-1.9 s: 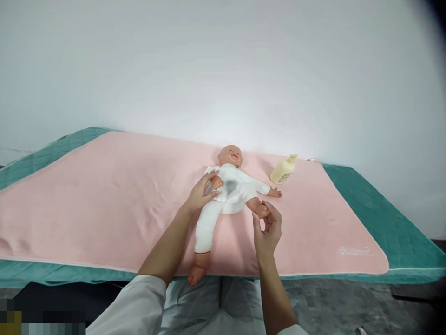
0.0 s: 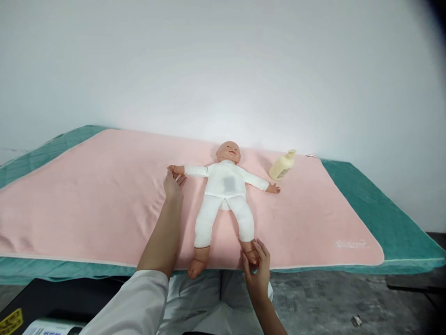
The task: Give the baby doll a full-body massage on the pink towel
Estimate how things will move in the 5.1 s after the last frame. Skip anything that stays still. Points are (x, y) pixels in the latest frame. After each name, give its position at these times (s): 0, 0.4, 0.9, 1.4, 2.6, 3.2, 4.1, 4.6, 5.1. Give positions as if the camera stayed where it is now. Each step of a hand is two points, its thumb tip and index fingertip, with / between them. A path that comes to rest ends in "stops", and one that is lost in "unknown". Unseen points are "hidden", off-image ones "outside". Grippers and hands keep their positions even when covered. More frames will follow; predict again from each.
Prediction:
left hand: (170, 169)/(175, 168) (168, 174)/(173, 172) (170, 166)/(175, 168) (212, 181)/(209, 171) (209, 177)/(202, 169) (172, 167)/(174, 168) (170, 166)/(175, 166) (200, 171)/(200, 164) (218, 188)/(220, 177)
right hand: (247, 256)/(255, 242) (247, 254)/(253, 242) (253, 255)/(262, 243) (259, 222)/(273, 214) (253, 217)/(263, 206) (261, 244)/(267, 232) (261, 253)/(266, 243) (268, 231)/(285, 225) (254, 206)/(264, 197)

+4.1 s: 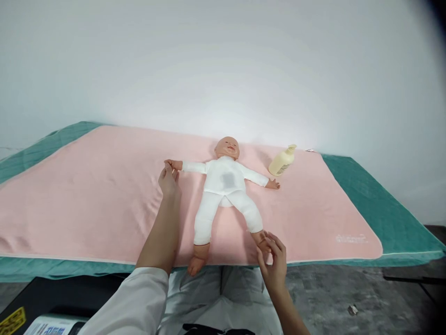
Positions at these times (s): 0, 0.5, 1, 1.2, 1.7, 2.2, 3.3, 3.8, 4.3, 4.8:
left hand: (167, 162)/(172, 163) (198, 168)/(198, 160) (216, 185)/(218, 174) (218, 189)/(221, 179) (211, 181)/(210, 169) (179, 161)/(182, 157) (170, 164)/(173, 166) (195, 168)/(191, 161) (220, 184)/(219, 174) (220, 186)/(221, 176)
right hand: (261, 249)/(265, 239) (268, 227)/(285, 221) (253, 202)/(263, 193) (251, 201)/(262, 192) (258, 208)/(269, 200) (261, 239)/(273, 230) (257, 255)/(264, 245) (257, 234)/(268, 230) (250, 205)/(260, 193) (246, 198)/(254, 187)

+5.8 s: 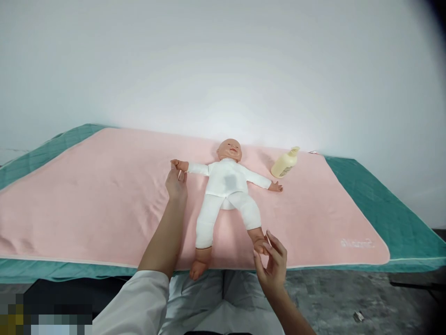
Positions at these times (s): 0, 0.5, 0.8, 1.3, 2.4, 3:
left hand: (173, 164)/(178, 164) (167, 167)/(176, 171) (173, 165)/(176, 167) (210, 177)/(207, 170) (223, 194)/(222, 183) (209, 177)/(203, 167)
right hand: (258, 252)/(264, 245) (252, 262)/(255, 251) (254, 260)/(259, 248) (263, 247)/(274, 237) (249, 212)/(257, 203) (255, 222)/(263, 212)

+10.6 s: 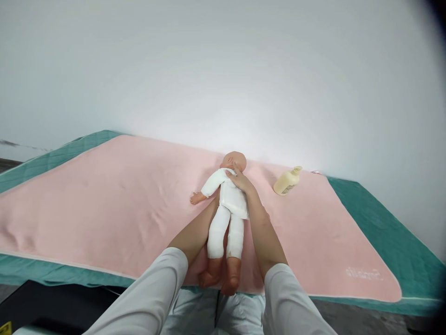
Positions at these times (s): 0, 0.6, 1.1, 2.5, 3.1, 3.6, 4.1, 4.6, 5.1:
right hand: (226, 170)/(234, 162) (225, 173)/(236, 162) (220, 175)/(233, 164) (247, 216)/(239, 210) (243, 216)/(236, 212) (243, 213)/(236, 207) (243, 209)/(236, 206) (244, 204)/(236, 202) (244, 204)/(236, 201)

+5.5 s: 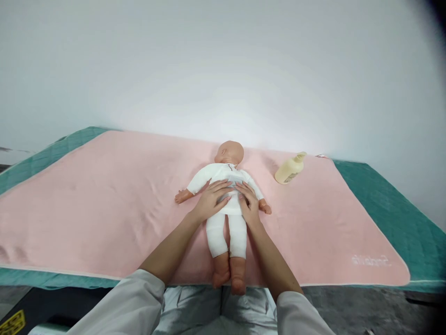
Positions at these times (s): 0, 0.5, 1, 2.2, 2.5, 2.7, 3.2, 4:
left hand: (230, 197)/(235, 190) (230, 196)/(235, 185) (233, 185)/(235, 183) (231, 186)/(234, 179) (231, 186)/(234, 177) (233, 186)/(233, 173) (233, 187)/(232, 175) (234, 204)/(227, 209)
right hand: (241, 196)/(235, 187) (241, 193)/(235, 185) (242, 184)/(233, 180) (237, 183)/(231, 177) (237, 184)/(232, 176) (237, 184)/(232, 173) (236, 183)/(231, 175) (236, 204)/(236, 212)

